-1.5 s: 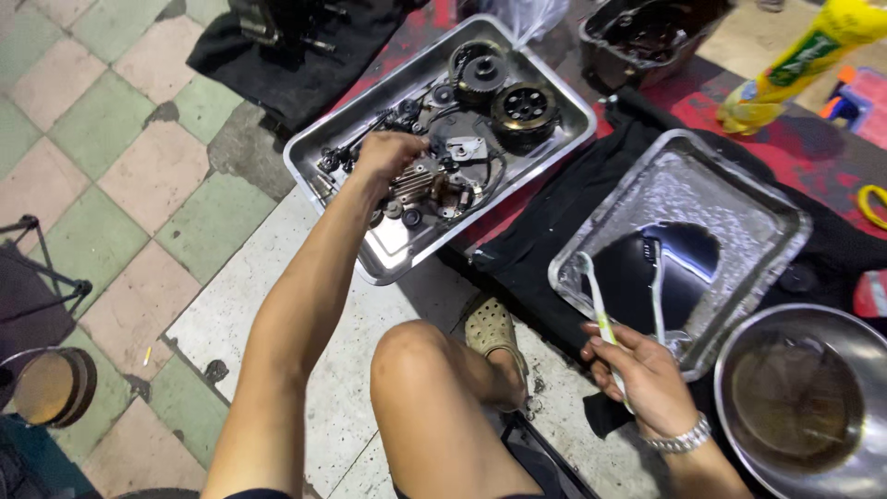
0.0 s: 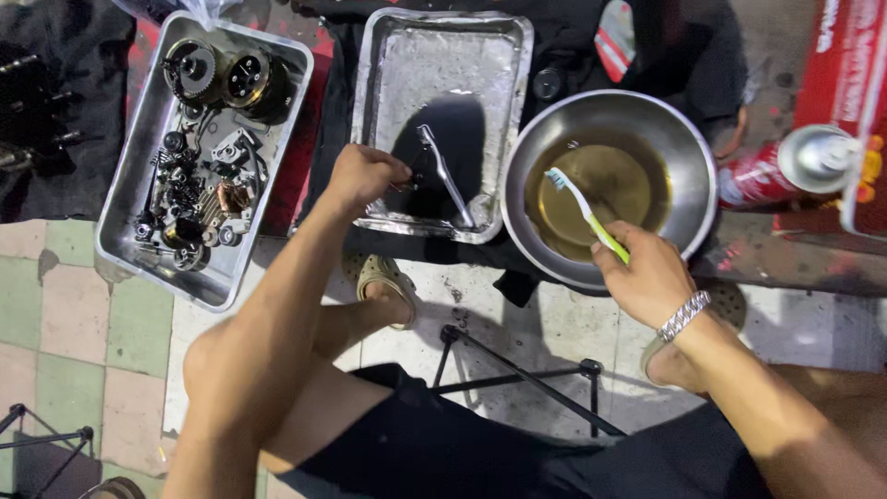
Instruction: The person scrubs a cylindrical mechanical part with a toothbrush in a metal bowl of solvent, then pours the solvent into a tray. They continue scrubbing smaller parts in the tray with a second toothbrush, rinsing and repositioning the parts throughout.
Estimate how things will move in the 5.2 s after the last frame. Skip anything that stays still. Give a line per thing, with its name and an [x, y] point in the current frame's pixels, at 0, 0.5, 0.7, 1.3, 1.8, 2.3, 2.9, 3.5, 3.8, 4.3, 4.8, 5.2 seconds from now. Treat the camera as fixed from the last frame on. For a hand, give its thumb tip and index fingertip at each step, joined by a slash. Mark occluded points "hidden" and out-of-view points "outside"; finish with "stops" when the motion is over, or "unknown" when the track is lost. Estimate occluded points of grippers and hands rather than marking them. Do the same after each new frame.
pale grey-white toothbrush: [446, 176] [446, 176] [446, 176] [480, 179] [499, 212] [474, 219] [466, 228] [471, 226] [477, 239] [478, 222] [465, 203] [453, 219]
small dark metal engine part: [414, 180] [417, 202] [424, 199] [419, 190] [453, 188] [459, 200] [455, 201] [455, 197] [454, 204] [443, 183] [417, 188] [436, 175]
left hand: [407, 172]/[407, 170] [399, 193]/[405, 192] [413, 193]/[414, 188] [412, 193]/[412, 186] [444, 198]/[447, 186] [451, 205]/[452, 199] [450, 207]/[452, 201] [446, 206]/[448, 200] [444, 203]/[443, 193] [437, 202]/[432, 190] [424, 193]/[420, 167] [432, 192]/[431, 167]
right hand: [602, 247]/[604, 236] [572, 242]/[595, 208] [503, 232]/[512, 214] [492, 216]/[500, 201] [499, 261]/[505, 219] [480, 254]/[480, 227] [464, 269]/[469, 242] [477, 271]/[477, 236] [481, 278]/[483, 247] [477, 262]/[482, 227] [456, 258]/[474, 212] [459, 268]/[461, 226]

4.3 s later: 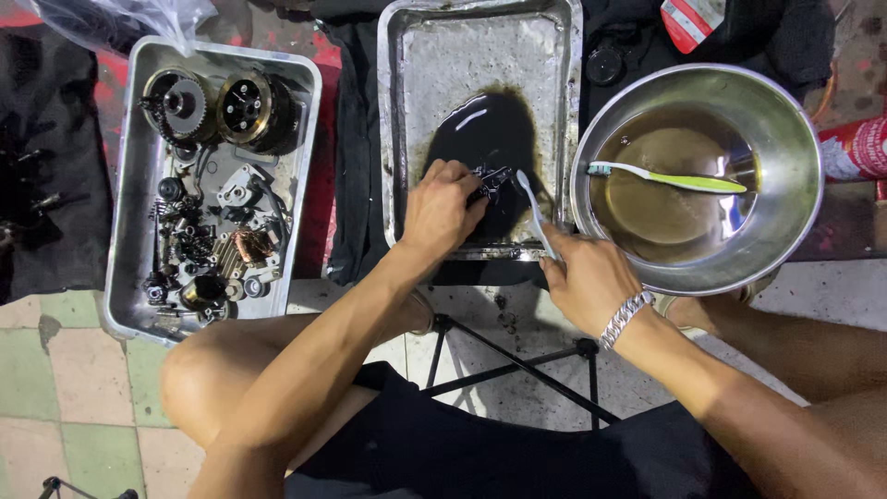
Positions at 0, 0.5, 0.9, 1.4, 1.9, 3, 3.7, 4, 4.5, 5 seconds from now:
pale grey-white toothbrush: [539, 220] [531, 203] [512, 218] [509, 220] [507, 207] [513, 207] [522, 196] [516, 205] [528, 191] [503, 215]
small dark metal engine part: [489, 180] [465, 190] [483, 173] [474, 179] [480, 181] [484, 180] [483, 180] [484, 180] [487, 178] [479, 174]
left hand: [484, 203]/[477, 189] [476, 195]/[464, 165] [483, 192]/[475, 163] stops
right hand: [546, 265]/[544, 225] [534, 266]/[546, 211] [533, 275]/[526, 227] [528, 278]/[523, 232] [529, 269]/[524, 225] [543, 266]/[537, 223] [547, 258]/[541, 220] [542, 263]/[538, 224] [548, 253]/[545, 217] [523, 278]/[516, 231]

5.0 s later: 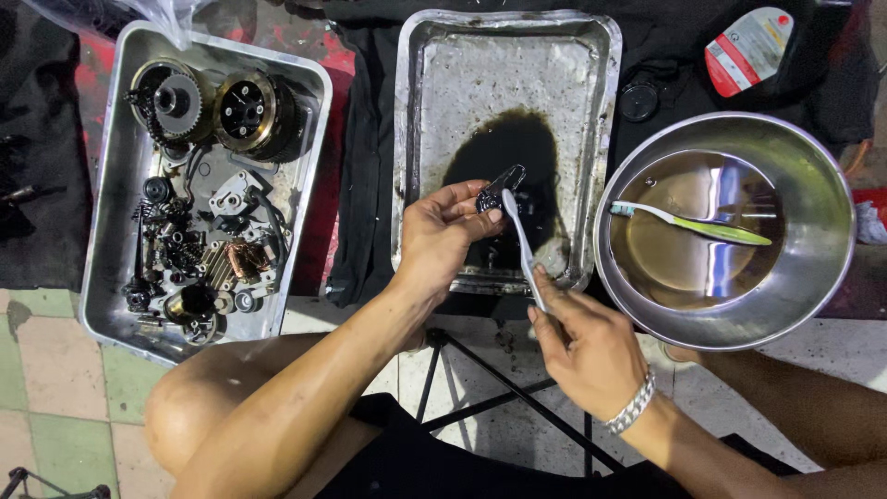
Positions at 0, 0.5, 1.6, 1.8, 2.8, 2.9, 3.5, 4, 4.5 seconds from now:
pale grey-white toothbrush: [525, 249] [525, 241] [535, 232] [546, 220] [550, 214] [535, 229] [538, 232] [543, 220] [523, 241]
left hand: [499, 214]/[492, 184] [500, 210]/[494, 180] [515, 217]/[503, 188] [512, 217]/[501, 189] [517, 219]/[506, 189] [518, 220]/[506, 190] [514, 216]/[505, 186] [499, 204]/[496, 173] [495, 202]/[492, 170]
right hand: [537, 313]/[534, 263] [534, 306]/[536, 263] [535, 294]/[543, 250] [544, 285]/[553, 240] [544, 284]/[554, 238] [538, 293]/[547, 249] [542, 293]/[549, 245] [555, 285]/[557, 238] [534, 306]/[534, 262]

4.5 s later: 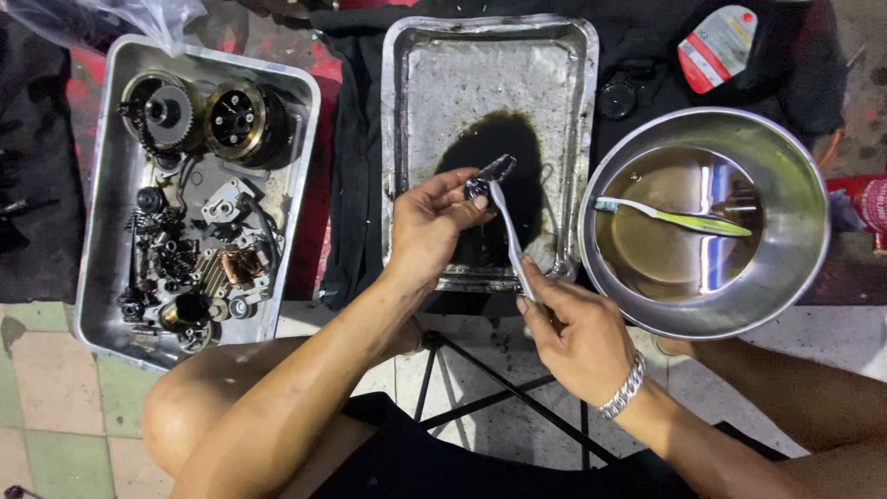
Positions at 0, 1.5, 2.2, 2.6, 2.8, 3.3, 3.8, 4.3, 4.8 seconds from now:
pale grey-white toothbrush: [513, 241] [534, 221] [555, 228] [534, 231] [550, 225] [532, 213] [539, 209] [551, 198] [526, 225]
small dark metal engine part: [486, 180] [495, 213] [492, 225] [497, 232] [493, 225] [500, 187] [501, 179] [496, 177] [486, 170]
left hand: [485, 204]/[482, 173] [484, 229]/[494, 153] [470, 242]/[499, 171] [473, 242]/[507, 171] [470, 240]/[504, 168] [484, 212]/[495, 152] [499, 200]/[496, 162] [497, 201]/[489, 165] [485, 190]/[478, 156]
right hand: [526, 304]/[525, 261] [584, 265]/[563, 234] [622, 248]/[583, 231] [598, 252]/[567, 236] [608, 248]/[577, 235] [562, 264]/[554, 234] [557, 268]/[556, 225] [560, 262]/[561, 216] [540, 285]/[539, 239]

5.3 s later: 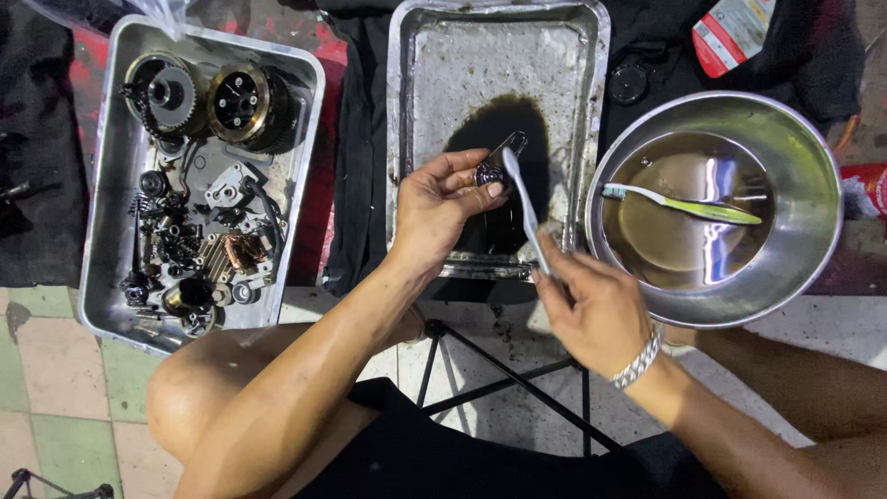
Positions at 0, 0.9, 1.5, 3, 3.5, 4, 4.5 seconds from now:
pale grey-white toothbrush: [529, 212] [520, 217] [514, 228] [541, 197] [528, 209] stops
left hand: [494, 189]/[486, 152] [494, 190]/[483, 158] [490, 187]/[479, 159] [498, 192]/[492, 162] [501, 189]/[500, 151] [485, 181]/[486, 142] [480, 161]/[486, 146]
right hand: [536, 283]/[536, 236] [526, 281]/[530, 238] [520, 288]/[524, 238] [542, 266]/[547, 223] [543, 274]/[542, 233] stops

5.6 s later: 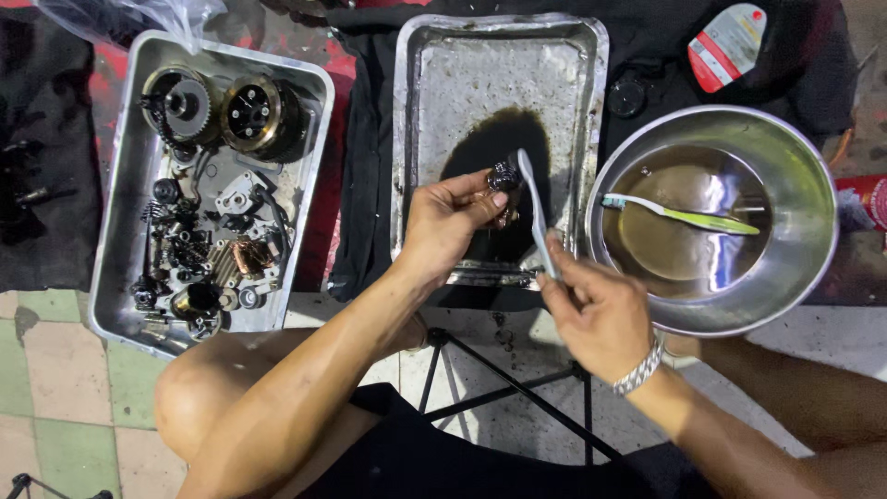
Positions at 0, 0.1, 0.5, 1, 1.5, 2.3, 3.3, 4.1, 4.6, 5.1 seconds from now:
pale grey-white toothbrush: [538, 213] [535, 215] [531, 223] [526, 232] [532, 220] [535, 217] [532, 215] [541, 243] [551, 209] [545, 223]
small dark metal engine part: [504, 179] [503, 176] [498, 183] [495, 179] [499, 179] [502, 173] [502, 185] [485, 192] [497, 164] [513, 187]
left hand: [500, 195]/[499, 172] [501, 197]/[504, 175] [498, 199]/[501, 179] [499, 194]/[503, 174] [499, 196]/[505, 179] [495, 191]/[501, 171] [494, 188]/[500, 179] [472, 184]/[487, 175] [481, 166]/[490, 153] [493, 187]/[499, 172]
right hand: [540, 285]/[545, 242] [541, 285]/[546, 240] [537, 287]/[540, 244] [535, 295]/[539, 252] [544, 287]/[546, 245] [540, 284]/[545, 245] [546, 281]/[548, 238] [585, 277]/[567, 249] [565, 271]/[565, 230] [545, 293]/[551, 253]

